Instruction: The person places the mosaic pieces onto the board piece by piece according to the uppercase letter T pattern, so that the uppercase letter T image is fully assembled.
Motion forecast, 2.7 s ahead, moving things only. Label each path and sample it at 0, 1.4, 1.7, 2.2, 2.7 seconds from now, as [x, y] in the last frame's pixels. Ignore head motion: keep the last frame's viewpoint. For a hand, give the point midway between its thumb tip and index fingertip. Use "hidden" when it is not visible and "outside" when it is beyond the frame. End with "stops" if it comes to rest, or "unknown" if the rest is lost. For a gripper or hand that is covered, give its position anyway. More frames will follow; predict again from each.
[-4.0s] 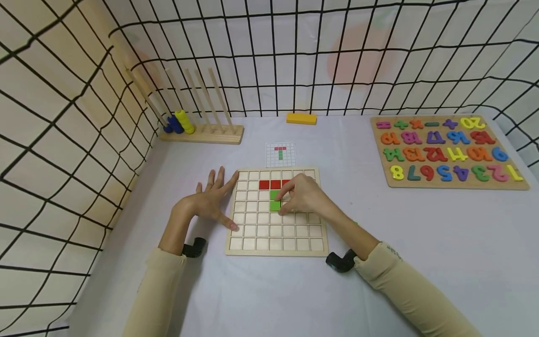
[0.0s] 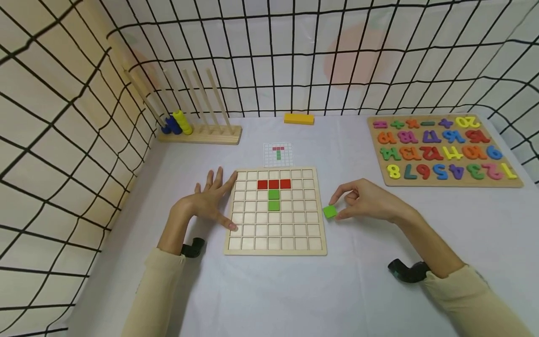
green square mosaic tile: [329, 212] [274, 216] stops
right hand: [336, 212] [282, 219] stops

